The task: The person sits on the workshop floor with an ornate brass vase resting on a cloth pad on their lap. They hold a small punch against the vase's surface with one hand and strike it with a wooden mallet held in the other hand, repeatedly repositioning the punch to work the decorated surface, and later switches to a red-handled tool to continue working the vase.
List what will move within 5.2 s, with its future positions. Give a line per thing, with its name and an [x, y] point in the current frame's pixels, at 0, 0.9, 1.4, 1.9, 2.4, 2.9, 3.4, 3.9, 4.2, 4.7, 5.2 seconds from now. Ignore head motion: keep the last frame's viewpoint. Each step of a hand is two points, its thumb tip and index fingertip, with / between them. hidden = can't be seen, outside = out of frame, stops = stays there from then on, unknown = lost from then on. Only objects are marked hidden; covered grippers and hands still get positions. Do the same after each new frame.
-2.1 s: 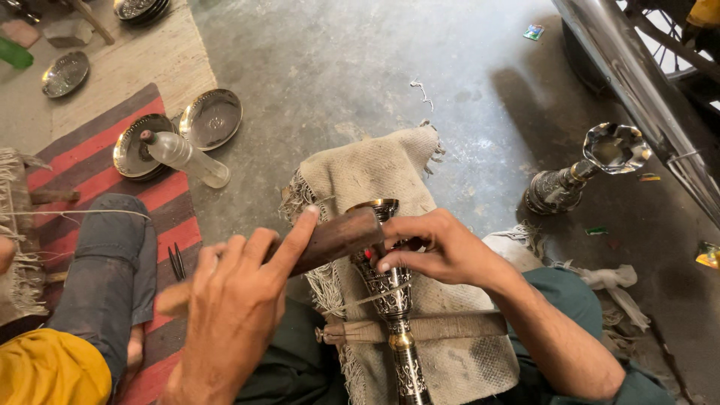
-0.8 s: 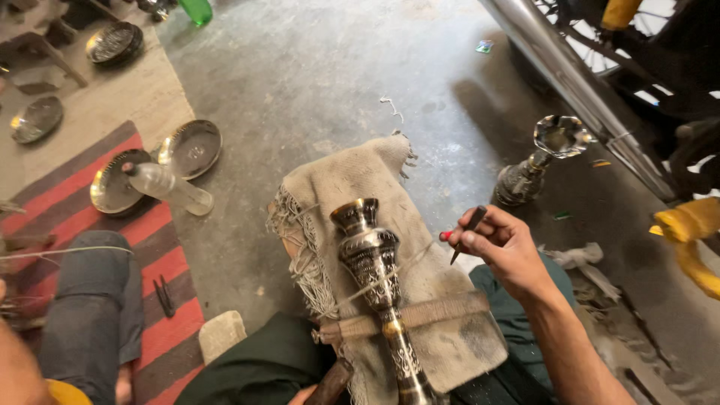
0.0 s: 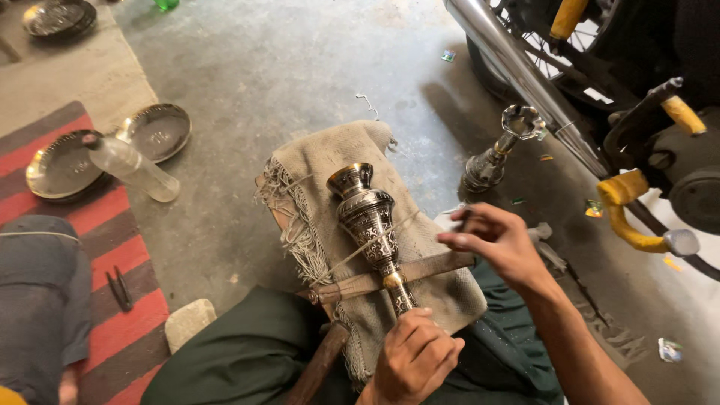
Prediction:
wooden mallet: [315, 371] [312, 333] [318, 263] [308, 259] [311, 264] [311, 258] [293, 258] [295, 262] [288, 251] [287, 259] [267, 253]
small metal punch: [461, 225] [367, 224] [376, 222] [374, 228] [368, 232] [366, 236] [358, 238] [359, 242] [354, 237] [355, 243] [346, 242]
ornate brass vase: [381, 254] [409, 267] stops
left hand: [464, 340]/[453, 339] [347, 351]/[321, 320] [335, 292]/[308, 237] [326, 287]/[290, 228] [326, 291]/[299, 228] [313, 297]/[294, 232] [305, 293]/[274, 228] [290, 298]/[285, 230] [289, 290]/[265, 219] [273, 295]/[278, 226] [275, 289]/[245, 214]
right hand: [457, 237]/[454, 221] [383, 239]/[364, 221] [393, 238]/[375, 217] [392, 242]/[375, 225] [385, 248]/[376, 231] [375, 254]/[370, 236] [370, 261]/[358, 236] [368, 262]/[363, 239] [365, 263]/[355, 239] [365, 263]/[356, 244] [356, 266]/[344, 241]

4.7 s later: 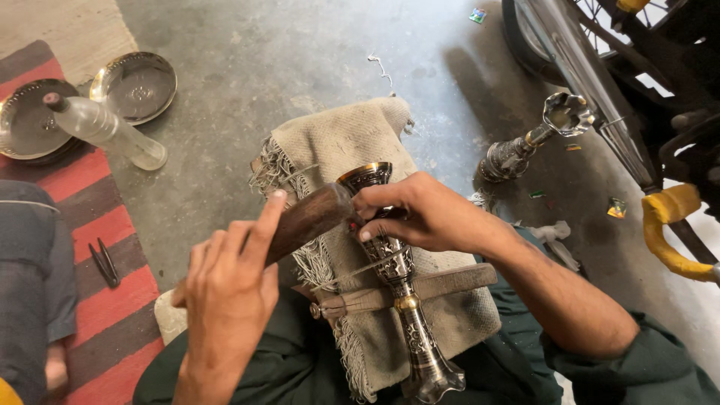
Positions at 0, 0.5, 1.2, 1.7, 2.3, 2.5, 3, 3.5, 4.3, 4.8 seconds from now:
wooden mallet: [283, 234] [262, 229] [269, 241] [247, 230] [245, 246] [245, 243] [243, 230] [234, 236] [219, 299] [263, 310]
small metal punch: [356, 218] [346, 217] [346, 229] [333, 228] [331, 234] [330, 237] [325, 234] [326, 234] [414, 197] [423, 193]
left hand: [267, 266]/[274, 197] [270, 262]/[237, 183] [248, 268]/[256, 194] [232, 270]/[240, 190] [214, 280]/[247, 194] [216, 279]/[245, 196] [227, 276]/[229, 179] [205, 266]/[250, 190] [231, 322]/[222, 263] [452, 323]/[458, 308]
right hand: [365, 240]/[356, 218] [356, 244]/[344, 217] [351, 249]/[341, 228] [341, 252]/[329, 230] [336, 252]/[326, 234] [335, 257]/[323, 237] [331, 255]/[320, 228] [330, 250]/[316, 230] [410, 202]/[411, 188] [421, 198]/[419, 179]

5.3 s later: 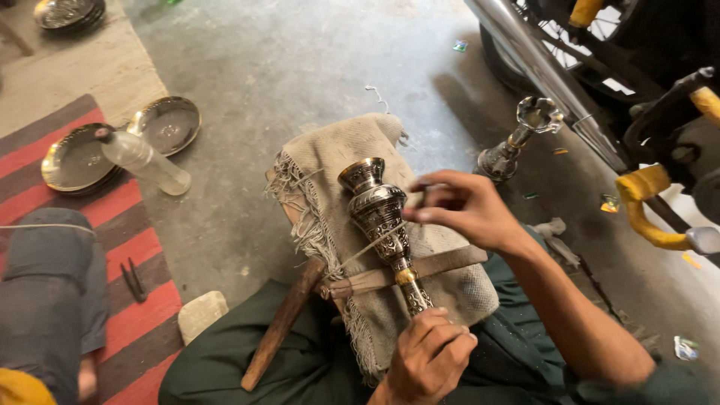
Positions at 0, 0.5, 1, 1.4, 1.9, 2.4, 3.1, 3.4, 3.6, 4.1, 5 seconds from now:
wooden mallet: [283, 323] [309, 326] [312, 282] [319, 260] [327, 256] [323, 253] [290, 256] [304, 256] [302, 256] [288, 254] [290, 258]
small metal punch: [423, 198] [355, 219] [374, 224] [379, 224] [382, 225] [376, 227] [370, 233] [369, 235] [365, 235] [363, 239] [364, 246]
ornate brass vase: [395, 252] [411, 261] stops
left hand: [473, 342]/[473, 338] [324, 339]/[310, 317] [334, 306]/[314, 273] [334, 294]/[310, 245] [330, 298]/[311, 234] [323, 296]/[301, 232] [310, 288]/[269, 224] [296, 295]/[289, 229] [289, 297]/[284, 227] [287, 294]/[262, 223] [273, 295]/[285, 221]
right hand: [421, 217]/[414, 195] [368, 240]/[358, 221] [389, 243]/[380, 224] [394, 243]/[388, 225] [396, 244]/[384, 224] [390, 245]/[378, 227] [380, 254]/[372, 231] [379, 257]/[371, 238] [375, 259]/[370, 236] [375, 261]/[361, 237] [371, 262]/[363, 248]

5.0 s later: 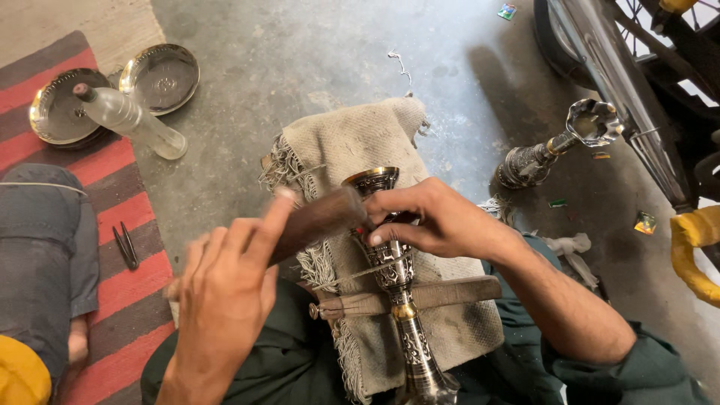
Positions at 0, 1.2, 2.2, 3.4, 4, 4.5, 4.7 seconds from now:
wooden mallet: [288, 236] [274, 222] [270, 235] [257, 230] [215, 292] [269, 304] [269, 304]
small metal punch: [368, 226] [350, 223] [332, 236] [327, 253] [430, 226] [462, 229] [472, 227]
ornate brass vase: [396, 283] [396, 283] [396, 283] [396, 283] [396, 283] [396, 283] [389, 254]
left hand: [270, 266]/[285, 195] [251, 268]/[249, 180] [222, 268]/[239, 186] [192, 254]/[260, 185] [216, 322]/[211, 266] [456, 344]/[460, 322] [455, 331]/[459, 317]
right hand: [373, 243]/[366, 227] [358, 246]/[345, 220] [340, 257]/[327, 235] [336, 261]/[325, 248] [424, 237]/[428, 224] [457, 238]/[459, 219] [467, 234]/[471, 218]

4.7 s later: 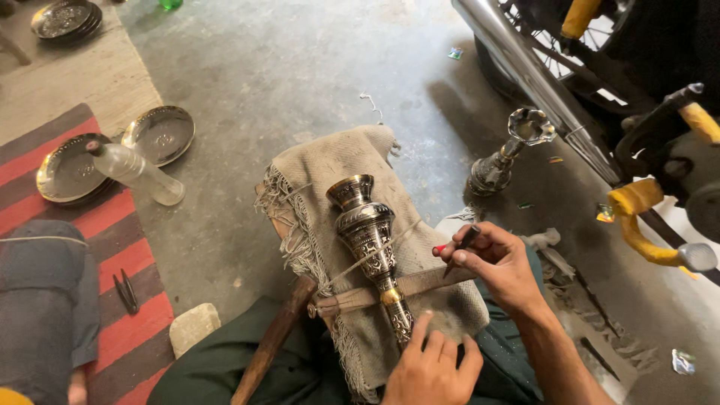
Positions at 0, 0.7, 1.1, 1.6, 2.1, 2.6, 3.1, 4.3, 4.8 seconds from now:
wooden mallet: [273, 340] [307, 321] [315, 303] [323, 257] [316, 255] [296, 256] [304, 265] [293, 261] [276, 274]
small metal punch: [461, 249] [356, 215] [371, 226] [378, 229] [374, 231] [374, 236] [373, 246] [363, 253] [355, 263]
ornate brass vase: [380, 271] [398, 274] stops
left hand: [461, 358]/[463, 342] [336, 318]/[318, 293] [337, 323]/[314, 286] [323, 291]/[304, 226] [317, 285]/[293, 223] [311, 291]/[298, 226] [303, 295]/[295, 225] [277, 296]/[280, 225] [257, 299]/[272, 229]
right hand: [458, 256]/[459, 240] [369, 240]/[358, 219] [384, 245]/[369, 223] [388, 246]/[373, 224] [386, 251]/[370, 227] [383, 257]/[370, 232] [384, 266]/[371, 241] [372, 274]/[358, 247] [364, 285]/[348, 265]

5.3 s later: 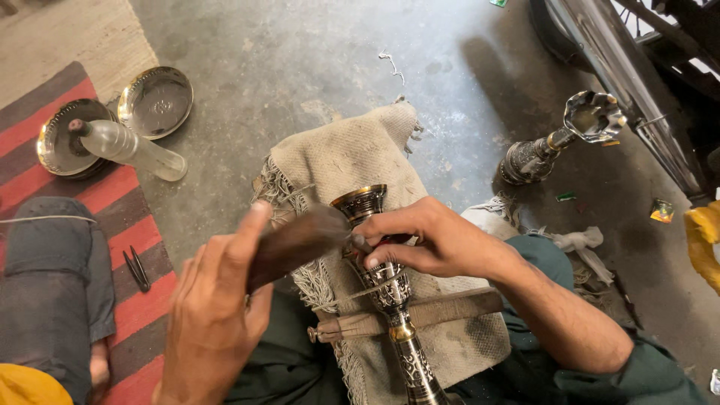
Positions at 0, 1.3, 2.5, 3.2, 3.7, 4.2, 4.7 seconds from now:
wooden mallet: [281, 250] [273, 255] [243, 269] [242, 259] [219, 289] [274, 334] [274, 334]
small metal punch: [361, 243] [348, 254] [340, 264] hidden hidden hidden [483, 188]
ornate brass vase: [391, 303] [391, 303] [391, 303] [391, 303] [391, 303] [391, 303] [397, 262]
left hand: [263, 285]/[263, 208] [236, 291]/[256, 218] [204, 284]/[250, 218] [225, 283]/[266, 207] [223, 319]/[214, 260] [348, 331]/[342, 303] [467, 336]/[465, 339]
right hand: [371, 262]/[359, 244] [356, 271]/[344, 256] [344, 280]/[331, 260] [346, 287]/[334, 269] [436, 282]/[426, 287] outside [481, 196]/[476, 175]

